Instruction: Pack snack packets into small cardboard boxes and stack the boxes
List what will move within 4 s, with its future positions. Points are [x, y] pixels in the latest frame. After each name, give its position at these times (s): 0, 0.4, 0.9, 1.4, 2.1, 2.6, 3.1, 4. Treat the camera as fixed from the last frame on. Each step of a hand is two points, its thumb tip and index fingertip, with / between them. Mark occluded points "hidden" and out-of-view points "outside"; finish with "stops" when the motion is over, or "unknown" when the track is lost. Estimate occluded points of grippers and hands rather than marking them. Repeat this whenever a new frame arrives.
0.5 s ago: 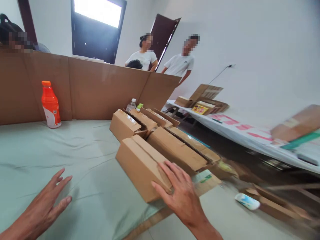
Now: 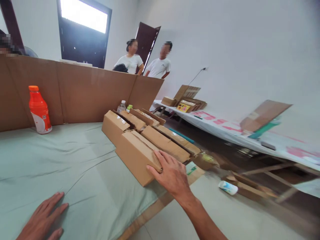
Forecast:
pale green tablecloth: [75, 170] [75, 170] [75, 170] [75, 170] [75, 170] [75, 170] [79, 170] [96, 169]
left hand: [57, 226]/[67, 205] [60, 222]/[69, 204] outside/[71, 223] outside [101, 166]/[103, 156] [116, 168]/[114, 157] [142, 212]/[140, 190] [147, 208]/[145, 206]
right hand: [150, 162]/[153, 151] [141, 170]/[141, 157] [94, 208]/[93, 187] [104, 227]/[99, 204] [107, 233]/[102, 211] unknown

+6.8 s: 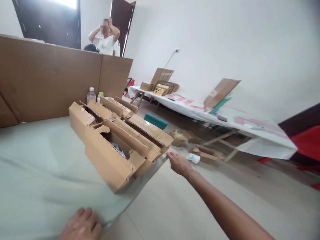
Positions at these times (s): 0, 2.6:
long cardboard box: [111, 157] outside
pale green tablecloth: [50, 173] outside

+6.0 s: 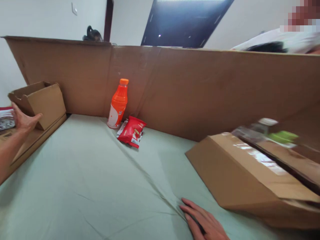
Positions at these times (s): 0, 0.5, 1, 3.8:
long cardboard box: [41, 105] [60, 112] [77, 119] [77, 119]
small taped cardboard box: [245, 175] [233, 164] [243, 183] [145, 230]
right hand: [183, 212]/[174, 205] [256, 164]/[279, 150] [249, 176]/[239, 171] [233, 153]/[226, 155]

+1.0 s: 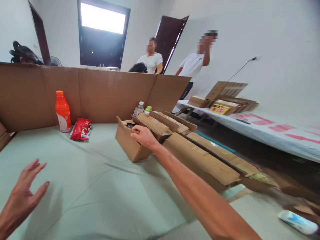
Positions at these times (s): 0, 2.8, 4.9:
small taped cardboard box: [133, 140] [82, 180] hidden
long cardboard box: [198, 162] [198, 162] [182, 166]
red and yellow snack bag: hidden [110, 109] [108, 131]
right hand: [132, 136]/[130, 135] [108, 126]/[108, 128] [176, 156]/[171, 153]

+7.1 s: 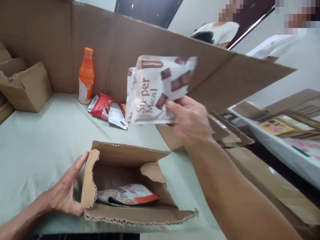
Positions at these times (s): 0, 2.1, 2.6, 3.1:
long cardboard box: [131, 187] hidden [50, 89] [50, 89]
small cardboard box: [171, 137] [184, 122] [166, 136] [121, 190]
white Super Meal packets: [159, 90] [129, 110] stops
right hand: [166, 98]/[159, 95] [201, 126]/[215, 115] [181, 143]/[175, 144] [139, 205]/[125, 178]

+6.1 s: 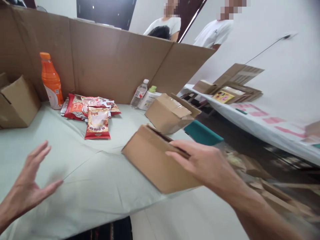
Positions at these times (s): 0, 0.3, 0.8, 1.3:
long cardboard box with tissue packs: [160, 160] [104, 204] [104, 195] [103, 195]
left hand: [58, 171]/[49, 146] [72, 227]/[66, 160] [74, 229]/[64, 162] [77, 222]/[62, 161]
right hand: [169, 150]/[165, 150] [128, 215]/[119, 223] [121, 190]/[107, 169] [119, 186]/[115, 177]

